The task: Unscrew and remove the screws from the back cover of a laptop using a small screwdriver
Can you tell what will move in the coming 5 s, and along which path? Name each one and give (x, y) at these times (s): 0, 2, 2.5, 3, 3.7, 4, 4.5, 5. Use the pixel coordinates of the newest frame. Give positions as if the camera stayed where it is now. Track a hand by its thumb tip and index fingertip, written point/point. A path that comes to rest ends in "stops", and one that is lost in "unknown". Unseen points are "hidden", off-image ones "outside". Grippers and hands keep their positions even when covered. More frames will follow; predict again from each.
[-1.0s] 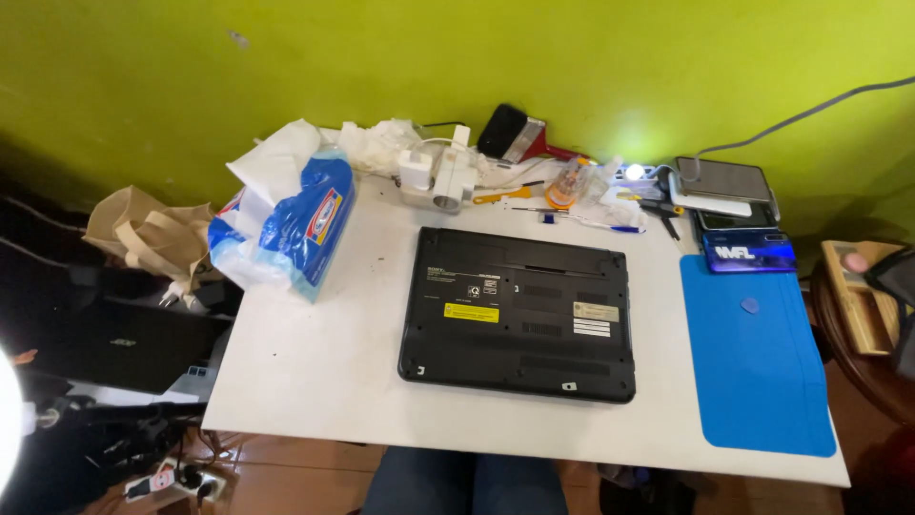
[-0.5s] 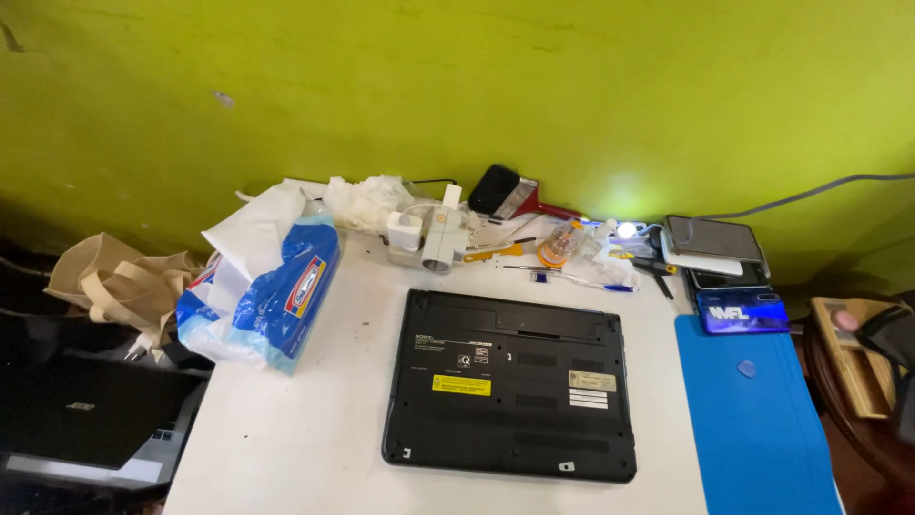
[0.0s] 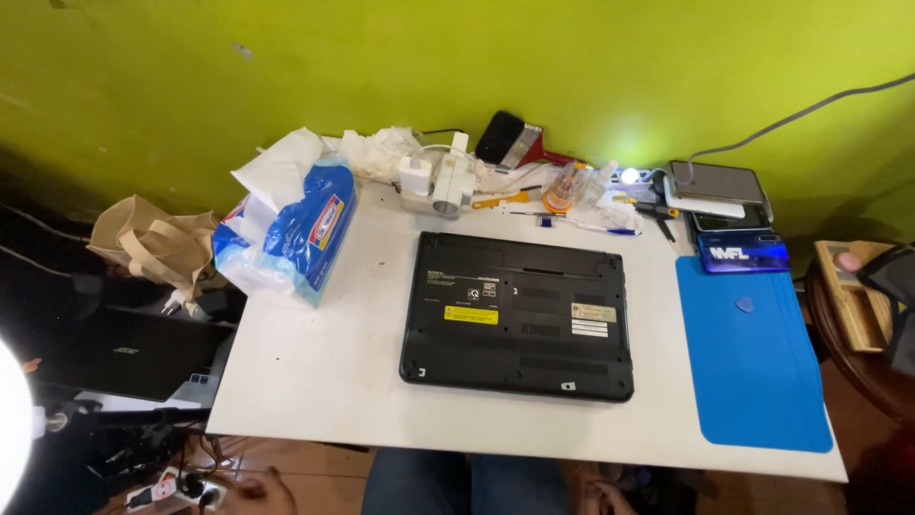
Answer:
right hand: (593, 487)/(591, 480) (605, 321)/(631, 298) (603, 319)/(622, 294) (601, 325)/(619, 302) (537, 235)/(534, 221) (536, 214)/(537, 215) (538, 212)/(532, 208) (526, 213)/(522, 209)

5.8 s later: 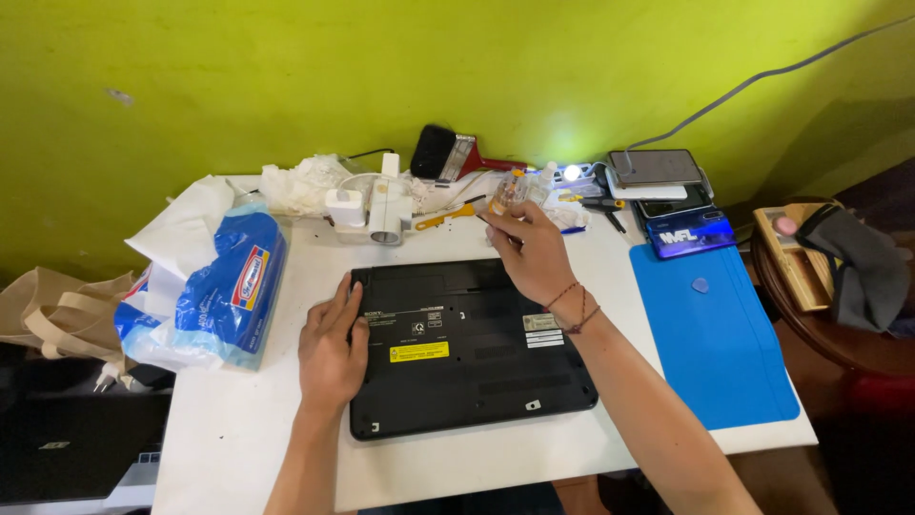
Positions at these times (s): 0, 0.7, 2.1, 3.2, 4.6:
small metal screwdriver: (499, 219) (514, 262) (375, 253) (366, 256) (360, 258)
left hand: (358, 319)/(358, 284) (364, 322)/(363, 287) (388, 304)/(365, 267) stops
right hand: (493, 230)/(485, 216) (494, 256)/(498, 262) (368, 249)/(368, 245) (357, 259)/(367, 247) (361, 253)/(358, 240)

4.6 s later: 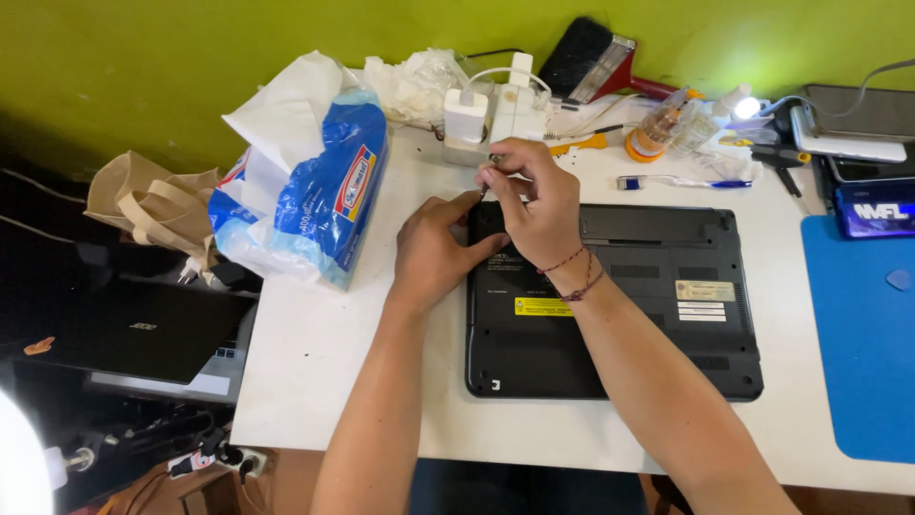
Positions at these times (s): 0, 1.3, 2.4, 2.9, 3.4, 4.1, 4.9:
small metal screwdriver: (489, 175) (490, 176) (489, 178) (498, 174) (527, 157) (596, 147) (672, 165)
left hand: (505, 242)/(477, 192) (508, 240)/(479, 194) (505, 234)/(478, 195) (482, 207)/(491, 200) (434, 194)/(441, 184) (476, 188)/(472, 183) (610, 174)/(612, 166)
right hand: (491, 169)/(492, 151) (498, 169)/(491, 138) (498, 168)/(493, 142) (507, 166)/(507, 138) (542, 148)/(548, 118) (606, 124)/(612, 93) (685, 157)/(685, 128)

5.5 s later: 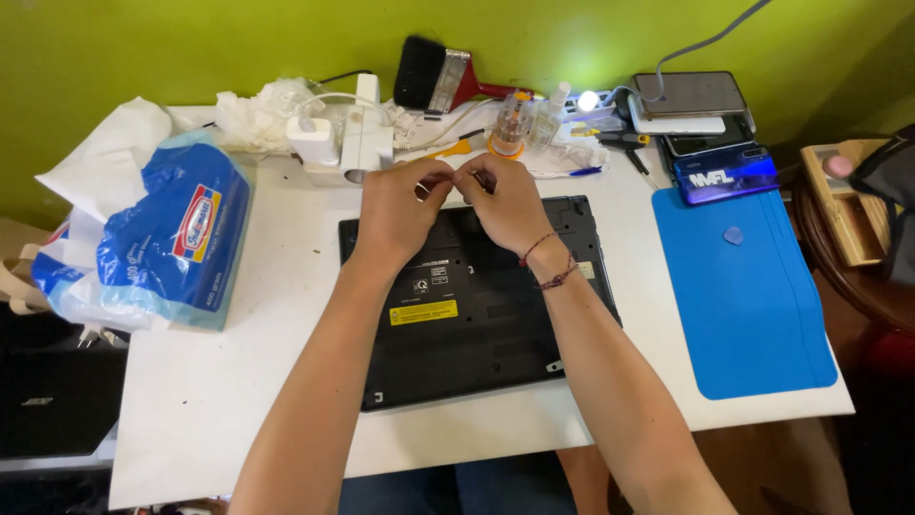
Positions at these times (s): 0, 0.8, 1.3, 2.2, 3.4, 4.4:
small metal screwdriver: (473, 179) (390, 194) (392, 196) (397, 200) (393, 201) (415, 182)
left hand: (450, 184)/(453, 173) (290, 260)/(293, 254) (314, 259)/(310, 254) (317, 246)/(314, 239) (291, 207)/(294, 200) (310, 221)/(331, 212)
right hand: (461, 177)/(457, 178) (394, 162)/(382, 177) (398, 166)/(388, 181) (403, 172)/(394, 189) (399, 176)/(396, 190) (425, 163)/(423, 168)

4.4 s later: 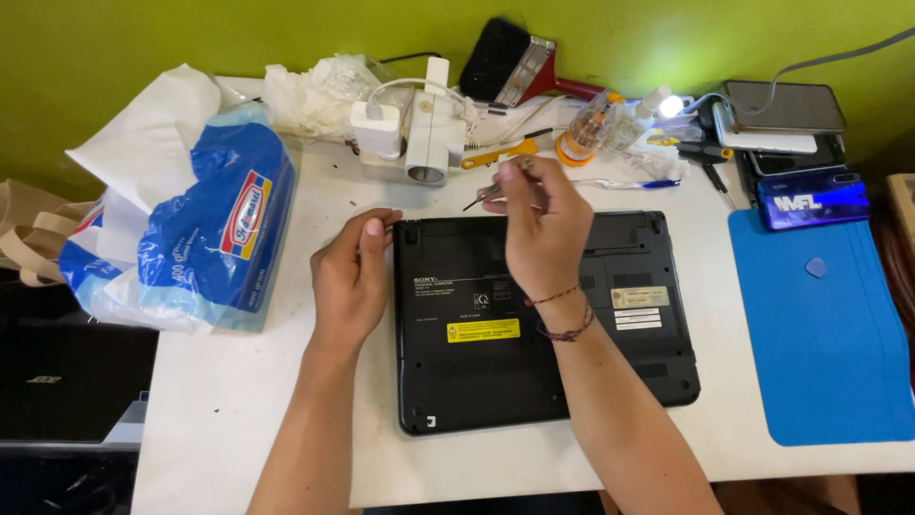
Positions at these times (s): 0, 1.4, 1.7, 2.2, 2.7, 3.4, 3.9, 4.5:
small metal screwdriver: (495, 187) (548, 256) stops
left hand: (370, 221)/(391, 212) (462, 317)/(410, 191) (461, 316)/(411, 190) (461, 316)/(411, 191) (460, 315)/(411, 194) (458, 315)/(418, 197) stops
right hand: (512, 168)/(504, 172) (541, 251)/(557, 257) (545, 247)/(550, 257) (544, 250)/(537, 257) (545, 249)/(552, 239) (548, 243)/(539, 233) (549, 251)/(538, 242) (553, 250)/(540, 242)

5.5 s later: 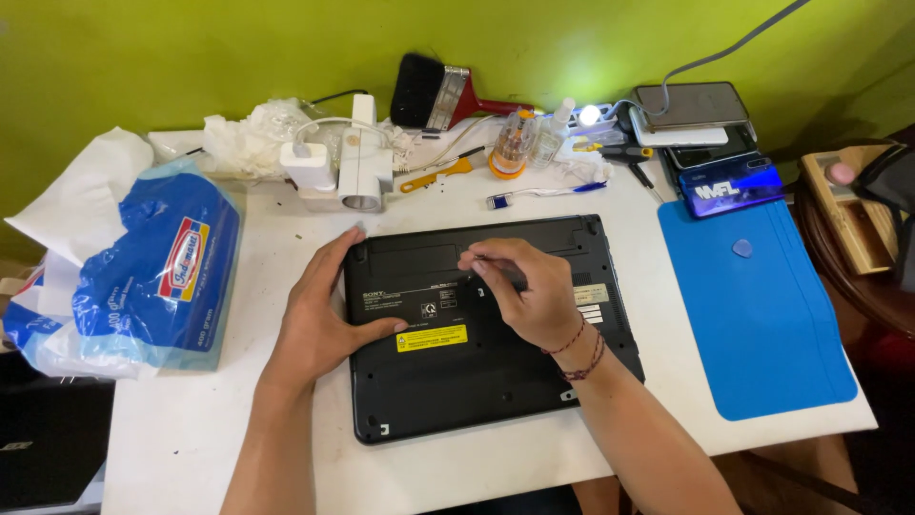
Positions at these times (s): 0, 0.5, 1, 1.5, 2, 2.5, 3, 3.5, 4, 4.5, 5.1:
small metal screwdriver: (473, 267) (471, 268) (461, 265) (472, 265) (483, 263) (478, 265) (475, 267) (472, 269) (483, 262) (483, 258) (490, 253)
tiny black screw: hidden hidden hidden hidden hidden hidden hidden hidden hidden (447, 275) (311, 273)
left hand: (403, 327)/(355, 228) (401, 309)/(361, 241) (443, 274)/(457, 255) (449, 295)/(459, 267) (453, 296)/(461, 268) (454, 299)/(460, 268) (453, 298)/(458, 267) (454, 298)/(460, 268) (455, 298)/(460, 269) (445, 276)/(445, 273) (304, 286)/(314, 272)
right hand: (475, 262)/(472, 249) (471, 262)/(465, 252) (469, 263)/(458, 251) (481, 253)/(472, 238) (496, 246)/(492, 233) (485, 251)/(482, 241) (483, 256)/(473, 249) (469, 266)/(468, 250) (500, 249)/(493, 231) (501, 252)/(501, 233) (508, 246)/(509, 226)

